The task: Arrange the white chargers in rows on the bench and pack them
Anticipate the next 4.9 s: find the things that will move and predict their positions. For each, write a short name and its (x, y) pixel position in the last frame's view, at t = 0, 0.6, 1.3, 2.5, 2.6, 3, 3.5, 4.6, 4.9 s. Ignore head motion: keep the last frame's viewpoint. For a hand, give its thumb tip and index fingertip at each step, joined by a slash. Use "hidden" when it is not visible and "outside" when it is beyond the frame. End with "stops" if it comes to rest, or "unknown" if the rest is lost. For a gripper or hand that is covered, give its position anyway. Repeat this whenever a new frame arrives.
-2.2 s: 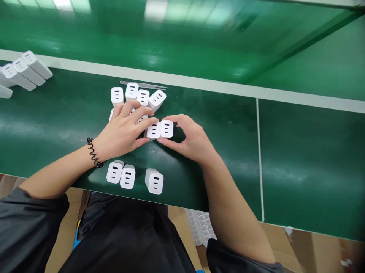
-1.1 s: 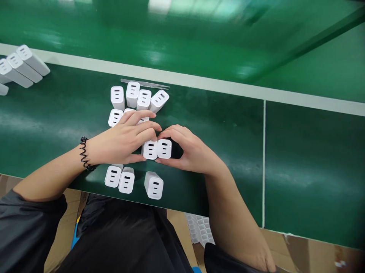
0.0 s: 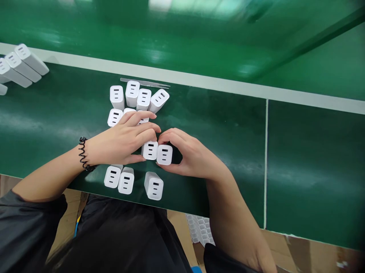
white charger: (150, 150) (150, 150) (150, 151) (151, 149) (152, 139) (153, 118) (149, 125) stops
white charger: (165, 155) (168, 150) (168, 147) (170, 141) (171, 138) (172, 150) (168, 186) (160, 191) (157, 201)
white charger: (153, 187) (153, 187) (153, 187) (153, 187) (153, 187) (153, 187) (153, 187) (142, 191) (139, 198)
white charger: (126, 181) (126, 181) (126, 181) (126, 181) (126, 181) (126, 181) (126, 181) (130, 191) (129, 191)
left hand: (143, 154)/(152, 144) (142, 154)/(151, 144) (144, 154)/(152, 144) (146, 152)/(155, 140) (146, 142)/(156, 130) (147, 130)/(153, 110) (127, 200)/(134, 164) (150, 208)/(149, 179) (148, 214)/(150, 186)
right hand: (161, 160)/(159, 149) (166, 154)/(165, 143) (165, 154)/(161, 142) (165, 150)/(162, 133) (166, 146)/(164, 129) (169, 162)/(164, 140) (154, 196)/(164, 165) (153, 196)/(160, 180) (153, 201)/(157, 199)

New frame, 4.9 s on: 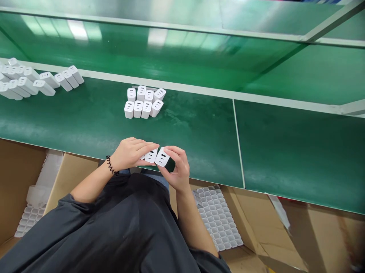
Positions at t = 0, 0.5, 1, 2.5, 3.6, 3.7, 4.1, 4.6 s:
white charger: (163, 157) (162, 158) (159, 155) (159, 154) (156, 150) (156, 150) (156, 150) (136, 131)
white charger: (151, 155) (150, 155) (148, 154) (148, 155) (147, 148) (146, 149) (147, 149) (134, 145)
white charger: (142, 156) (141, 156) (140, 156) hidden (139, 150) (139, 150) (136, 152) (131, 156)
left hand: (157, 165)/(158, 148) (157, 165)/(158, 147) (154, 164)/(154, 146) (159, 163)/(157, 145) (152, 160)/(152, 139) (153, 160)/(153, 139) (156, 159)/(153, 142) (122, 124)/(140, 135)
right hand: (160, 161)/(163, 150) (159, 161)/(163, 150) (156, 161)/(159, 146) (166, 159)/(168, 143) (156, 158)/(158, 142) (155, 158)/(158, 142) (155, 158)/(161, 140) (135, 162)/(139, 141)

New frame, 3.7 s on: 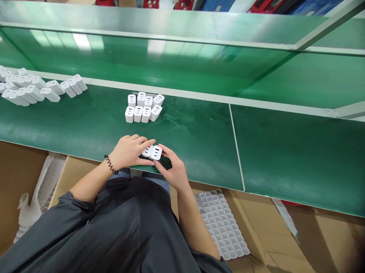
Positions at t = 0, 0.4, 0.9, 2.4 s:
white charger: (156, 152) (156, 153) (137, 134) (21, 196)
white charger: (147, 152) (147, 152) (135, 148) (29, 196)
white charger: (139, 153) (136, 155) (132, 158) (37, 196)
white charger: hidden hidden (129, 168) (45, 197)
left hand: (153, 162)/(153, 142) (156, 162)/(153, 145) (123, 128)/(140, 139) outside
right hand: (155, 160)/(158, 145) (155, 161)/(161, 143) (136, 164)/(139, 143) (43, 195)/(25, 199)

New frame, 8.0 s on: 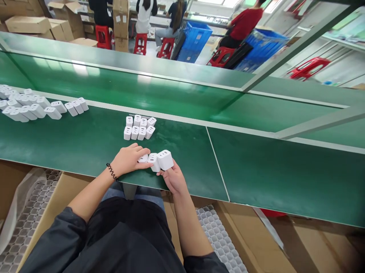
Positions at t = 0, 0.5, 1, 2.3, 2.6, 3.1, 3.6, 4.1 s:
white charger: (153, 161) (153, 162) (157, 167) (157, 167) (157, 167) (157, 167) (157, 165) (156, 168)
white charger: (165, 160) (168, 160) (178, 159) (172, 160) (168, 162) (166, 159) (166, 158) hidden
left hand: (151, 163)/(146, 154) (151, 168)/(148, 157) (153, 174)/(154, 157) (139, 167)/(140, 145) stops
right hand: (161, 160)/(161, 154) (168, 160)/(165, 156) (173, 165)/(175, 156) (169, 164)/(172, 157) (164, 166)/(166, 158) (160, 170)/(160, 162) (162, 165)/(153, 156) (148, 169)/(150, 157)

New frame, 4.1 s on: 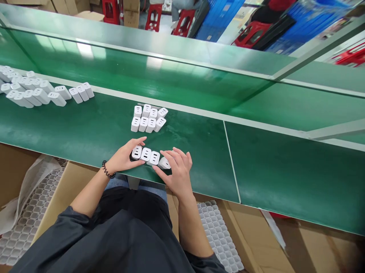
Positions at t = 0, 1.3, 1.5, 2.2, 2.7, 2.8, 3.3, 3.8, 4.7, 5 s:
white charger: (137, 152) (132, 148) (131, 145) (134, 153) (135, 156) stops
white charger: (146, 154) (126, 153) (131, 154) (141, 158) (143, 157) (144, 153) (146, 152) (147, 154) (146, 157) (146, 157)
white charger: hidden (181, 168) (180, 165) (172, 165) (171, 164) (171, 163) (172, 163) stops
left hand: (144, 162)/(147, 138) (126, 159)/(136, 142) (135, 158)/(132, 141) (136, 165)/(135, 143) (145, 164)/(146, 148) (145, 161)/(146, 145) (142, 159)/(143, 139) (144, 162)/(145, 145) (144, 163)/(146, 150) (144, 164)/(146, 150)
right hand: (155, 165)/(159, 152) (186, 169)/(178, 163) (181, 171)/(180, 153) (167, 169)/(167, 154) (160, 167)/(162, 149) (160, 166)/(162, 148) (165, 168)/(169, 149) (162, 168)/(167, 149) (167, 168)/(170, 147) (166, 168)/(171, 147)

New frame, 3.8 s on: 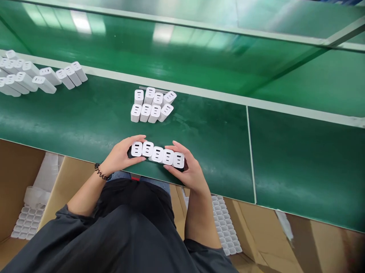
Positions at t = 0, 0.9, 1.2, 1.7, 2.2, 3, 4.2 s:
right hand: (165, 165)/(171, 142) (170, 164)/(175, 140) (170, 164)/(177, 141) (168, 165)/(179, 140) (168, 164)/(179, 140) (166, 168)/(179, 141) (164, 166)/(171, 144)

